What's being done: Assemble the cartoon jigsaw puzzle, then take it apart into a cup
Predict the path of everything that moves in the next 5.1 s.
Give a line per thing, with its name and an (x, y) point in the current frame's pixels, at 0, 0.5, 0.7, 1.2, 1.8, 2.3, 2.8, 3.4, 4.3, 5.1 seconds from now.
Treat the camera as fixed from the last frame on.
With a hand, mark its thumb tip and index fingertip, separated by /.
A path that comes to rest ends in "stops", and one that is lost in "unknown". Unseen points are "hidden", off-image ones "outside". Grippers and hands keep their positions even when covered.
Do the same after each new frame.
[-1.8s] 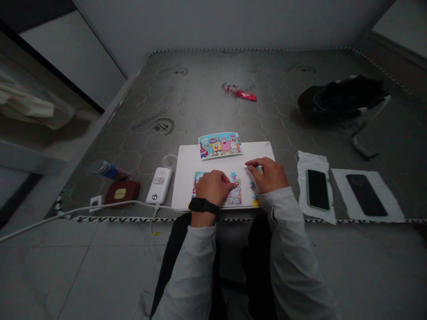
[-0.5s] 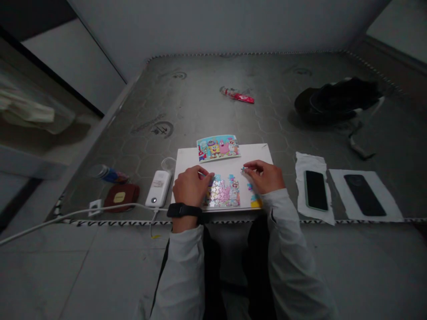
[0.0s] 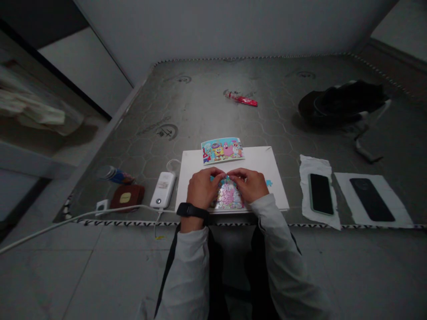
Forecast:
light blue jigsaw piece: (228, 177) (227, 176) (226, 177) hidden hidden hidden hidden (238, 171) (242, 176) (267, 185)
left hand: (223, 173)/(223, 176) (224, 175)/(223, 178) (224, 175)/(221, 178) (227, 177)/(224, 179) (226, 178)/(223, 178) (218, 175)/(215, 176) (224, 182)/(219, 180) (226, 186)/(220, 183) (232, 180)/(230, 180) (226, 178)/(224, 178)
right hand: (231, 176)/(226, 176) (233, 174)/(231, 172) (236, 174)/(234, 174) (236, 175)/(234, 175) (235, 176)/(233, 176) (230, 177)/(228, 178) (228, 180)/(227, 177) (240, 173)/(240, 170) (244, 176)/(242, 176) (270, 181)/(270, 181)

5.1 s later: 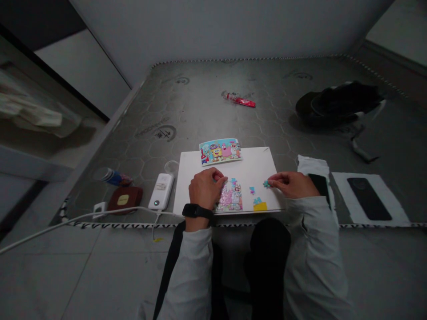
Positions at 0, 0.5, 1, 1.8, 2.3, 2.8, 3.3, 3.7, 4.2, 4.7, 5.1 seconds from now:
blue and pink corner jigsaw piece: (252, 189) (252, 189) (254, 190) (238, 180) stops
sky blue edge jigsaw piece: (267, 183) (267, 183) (267, 183) hidden hidden (267, 183) (232, 180) stops
right hand: (268, 181)/(268, 182) (267, 181)/(266, 178) (254, 193)/(252, 187) (241, 180)/(239, 178) (246, 177)/(245, 175) (268, 186)/(268, 181) (235, 178)/(233, 176) (236, 180)/(234, 176) stops

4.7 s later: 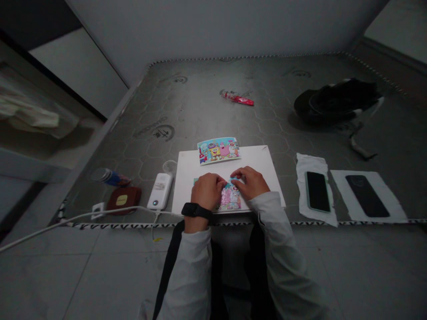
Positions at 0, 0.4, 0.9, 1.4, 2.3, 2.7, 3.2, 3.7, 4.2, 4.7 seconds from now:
light blue jigsaw piece: (258, 187) (258, 187) (258, 187) (258, 187) (255, 188) (246, 181) (231, 183) (228, 185) stops
left hand: (224, 182)/(224, 185) (224, 183)/(224, 185) (225, 184)/(224, 185) (227, 184)/(225, 183) (217, 178)/(216, 178) (226, 184)/(226, 183) stops
right hand: (234, 181)/(231, 177) (233, 181)/(231, 177) (233, 181)/(231, 178) (256, 177)/(255, 174) (259, 189)/(259, 186) (247, 182)/(248, 180) (234, 184)/(235, 183) (234, 184)/(234, 183) (234, 185)/(234, 183) (232, 191)/(235, 183)

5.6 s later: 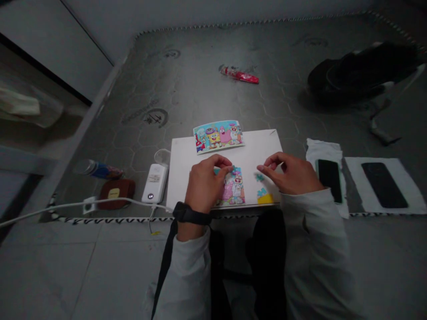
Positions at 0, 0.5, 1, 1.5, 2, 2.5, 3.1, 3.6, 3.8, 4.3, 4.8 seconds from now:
light blue jigsaw piece: (232, 169) (251, 180) (249, 180) (249, 180) (249, 180) (249, 180) (249, 180) (249, 180) (249, 180) (246, 179) (230, 170)
turquoise jigsaw piece: (260, 177) (259, 177) (245, 173) (225, 175) (226, 175) (227, 174) (217, 172) stops
left hand: (231, 168)/(232, 168) (247, 178)/(248, 178) (224, 168)/(225, 167) (223, 175)/(224, 176) (224, 175)/(224, 176) (224, 177)/(225, 174) (208, 171)/(208, 170) (226, 178)/(224, 175) (222, 173)/(220, 174) (216, 167)/(216, 169) (220, 167)/(223, 169)
right hand: (256, 168)/(264, 168) (262, 181)/(261, 174) (247, 173)/(245, 172) (229, 175)/(226, 175) (230, 176)/(228, 175) (234, 177)/(230, 174) (258, 169)/(257, 166) (256, 183)/(261, 175) (254, 183)/(258, 176) (248, 180)/(248, 178) (237, 169)/(233, 168)

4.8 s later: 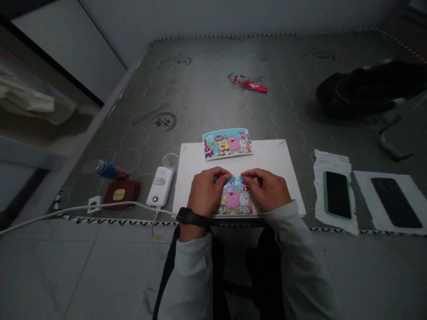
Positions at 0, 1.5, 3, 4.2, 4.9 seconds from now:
blue patterned jigsaw piece: (269, 204) (269, 204) (269, 204) (237, 184) (240, 181)
left hand: (229, 175)/(232, 177) (228, 176)/(230, 177) (218, 171)/(219, 168) (236, 178)/(239, 179) (235, 175)/(237, 175)
right hand: (246, 179)/(241, 177) (239, 183)/(237, 180) (264, 192)/(263, 182) (240, 178)/(238, 177) (244, 183)/(242, 178)

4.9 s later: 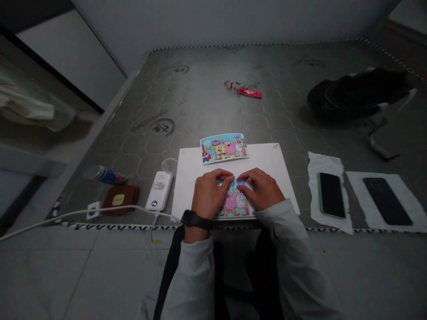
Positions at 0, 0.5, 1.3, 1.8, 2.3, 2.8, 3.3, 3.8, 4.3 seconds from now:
left hand: (231, 177)/(233, 177) (232, 178)/(232, 179) (228, 178)/(226, 174) (210, 171)/(208, 172) (189, 205)/(195, 194) (195, 229)/(198, 211) (210, 226)/(212, 206) (200, 232)/(207, 224) (203, 232)/(205, 212)
right hand: (240, 185)/(239, 181) (239, 185)/(238, 180) (239, 185)/(238, 180) (240, 179)/(236, 178) (263, 192)/(262, 188) (250, 228)/(249, 212) (251, 220)/(251, 201) (291, 215)/(290, 205) (267, 221)/(268, 205)

